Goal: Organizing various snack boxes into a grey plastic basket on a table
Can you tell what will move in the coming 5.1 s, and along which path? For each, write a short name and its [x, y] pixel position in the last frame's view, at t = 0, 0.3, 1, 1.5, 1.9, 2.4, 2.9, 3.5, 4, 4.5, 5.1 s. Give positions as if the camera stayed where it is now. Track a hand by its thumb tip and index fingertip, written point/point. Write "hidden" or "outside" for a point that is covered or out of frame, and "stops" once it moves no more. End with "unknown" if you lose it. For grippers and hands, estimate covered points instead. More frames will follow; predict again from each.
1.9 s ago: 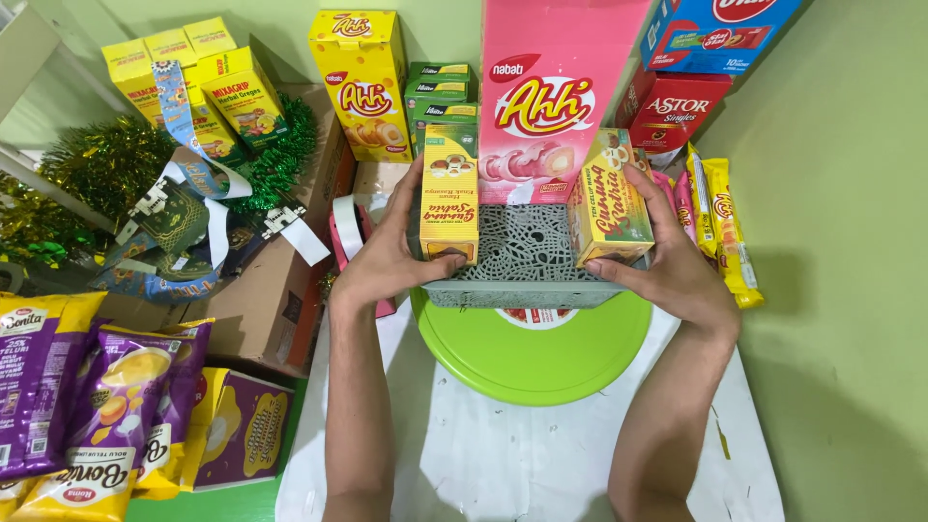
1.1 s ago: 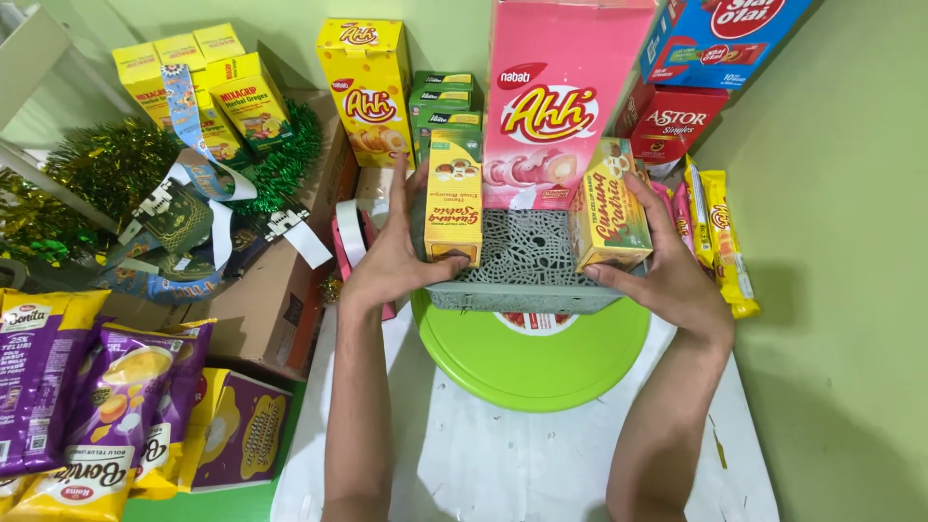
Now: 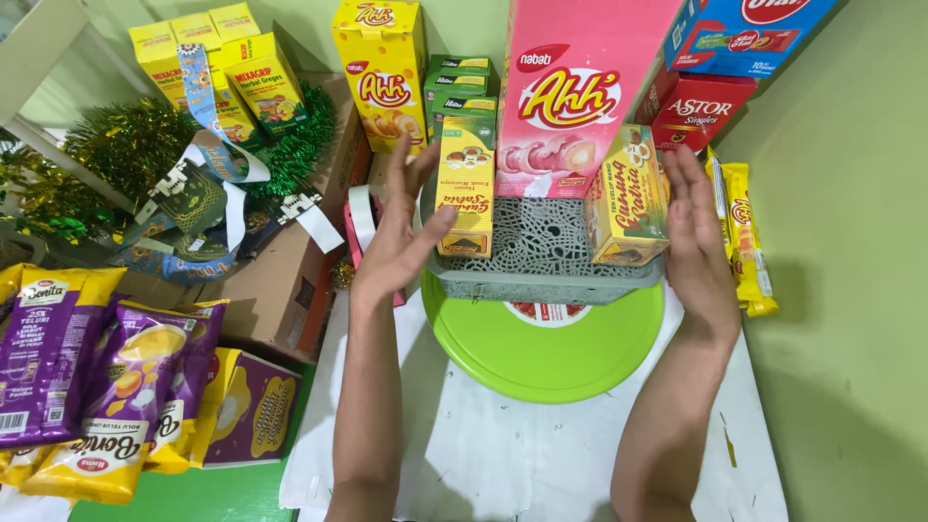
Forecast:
yellow Gunung Satria snack box: [465, 188] [466, 185] [466, 177] [422, 153] [521, 207] [544, 218] [541, 214] [507, 229] [511, 224] [507, 230] [514, 227]
yellow Gunung Satria snack box: [626, 197] [622, 193] [623, 194] [641, 185] stops
left hand: [460, 215]/[408, 127] [479, 216]/[445, 139] [514, 252]/[472, 159] [471, 242]/[419, 136] [524, 314]/[520, 198] [542, 321]/[546, 208] [531, 319]/[553, 205] [500, 334]/[539, 228] [493, 325]/[532, 219] [484, 326]/[552, 238] [484, 326]/[541, 230]
right hand: [674, 204]/[678, 146] [648, 204]/[653, 155] [646, 201]/[655, 153] [693, 185]/[717, 160] [572, 219]/[583, 193] [600, 204]/[601, 191] [589, 207]/[599, 187] [557, 214]/[559, 219] [558, 220]/[563, 213] [557, 226]/[560, 225] [572, 219]/[577, 227]

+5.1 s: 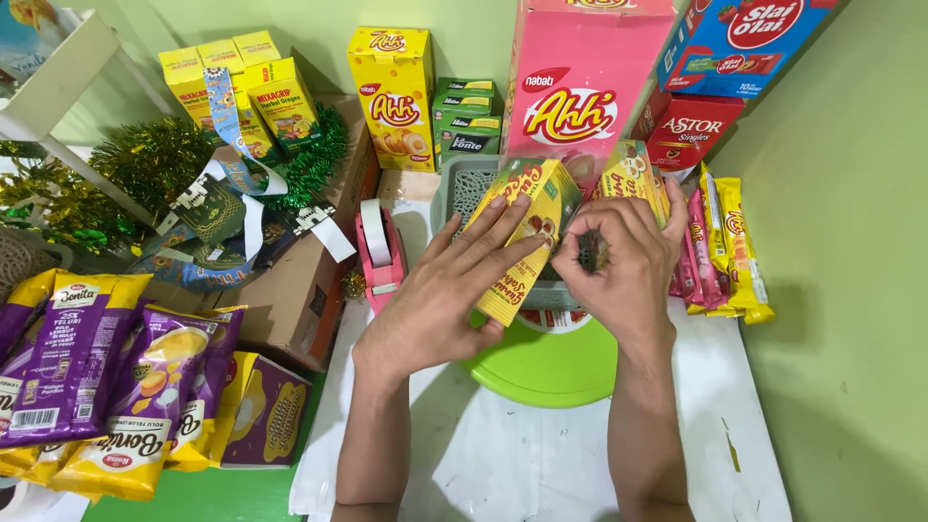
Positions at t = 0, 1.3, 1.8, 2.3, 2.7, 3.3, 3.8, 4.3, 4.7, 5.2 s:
yellow Gunung Satria snack box: [519, 236] [509, 244] [512, 234] [506, 233] [545, 246] [521, 248] [521, 248] [516, 248] [506, 245] [504, 248]
left hand: [490, 331]/[544, 238] [482, 338]/[534, 249] [482, 327]/[526, 234] [491, 322]/[534, 233] [542, 345]/[532, 214] [529, 254]/[468, 170] [534, 259]/[454, 166] [515, 261]/[457, 173] [506, 256]/[451, 167] [488, 262]/[462, 169]
right hand: [572, 229]/[577, 236] [561, 243]/[561, 239] [558, 231]/[571, 218] [548, 219]/[552, 219] [604, 226]/[602, 224] [590, 221]/[576, 217] [566, 217]/[570, 204] [593, 215]/[589, 214] [579, 218]/[582, 193] [566, 218]/[559, 228]

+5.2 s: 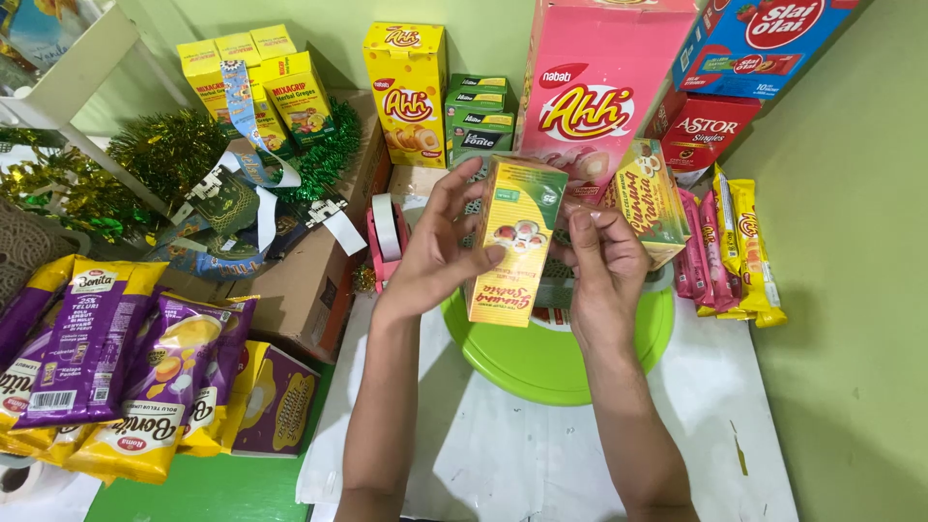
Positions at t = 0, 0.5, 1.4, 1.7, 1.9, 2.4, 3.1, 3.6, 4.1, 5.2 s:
yellow Gunung Satria snack box: [516, 242] [472, 218] [486, 178] [490, 174] [489, 177] [483, 191] [486, 192] [489, 191] [487, 194] [485, 185]
strip of clear tape: [580, 199] [566, 202] [787, 184] [711, 174] [708, 174] [696, 175] [732, 174] [705, 179] [711, 180] [553, 194]
left hand: [500, 256]/[476, 163] [455, 226]/[456, 166] [469, 176]/[467, 149] [483, 152]/[453, 114] [476, 117]/[481, 101] [481, 145]/[482, 118] [486, 250]/[451, 155] [503, 244]/[467, 157] [504, 261]/[445, 142] [550, 232]/[500, 171]
right hand: [580, 213]/[572, 223] [595, 212]/[575, 219] [803, 191]/[790, 194] [733, 178]/[718, 181] [727, 178]/[713, 174] [717, 175]/[702, 177] [756, 184]/[727, 177] [729, 185]/[701, 176] [732, 185]/[700, 178] [531, 254]/[543, 198]

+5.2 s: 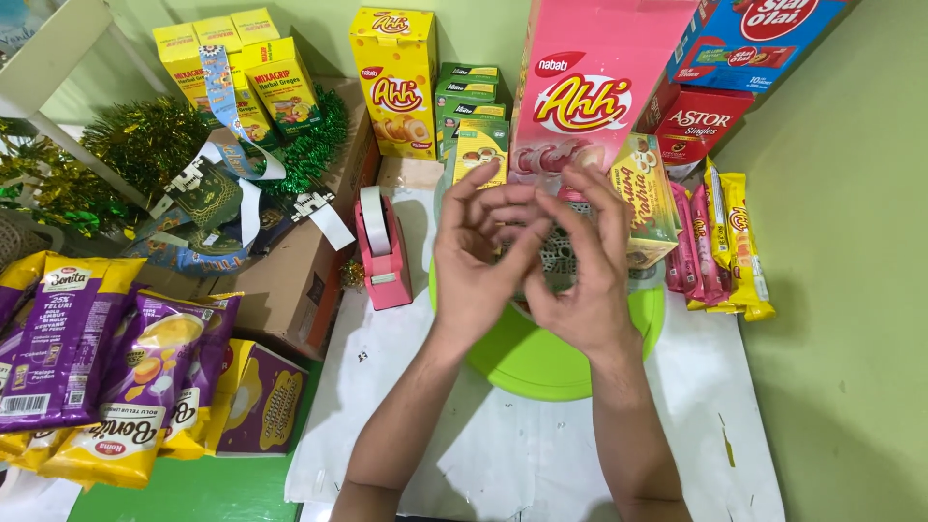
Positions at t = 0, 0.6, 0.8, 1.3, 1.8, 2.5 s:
strip of clear tape: [548, 188] [562, 212] [688, 178] [687, 150] [696, 149] [777, 162]
left hand: [545, 228]/[493, 164] [517, 236]/[496, 185] [462, 205]/[442, 163] [494, 210]/[435, 161] [494, 203]/[450, 156] [487, 243]/[397, 165]
right hand: [525, 250]/[538, 193] [611, 219]/[607, 214] [710, 198]/[693, 195] [671, 193]/[692, 167] [670, 191]/[696, 162] [761, 186]/[764, 174]

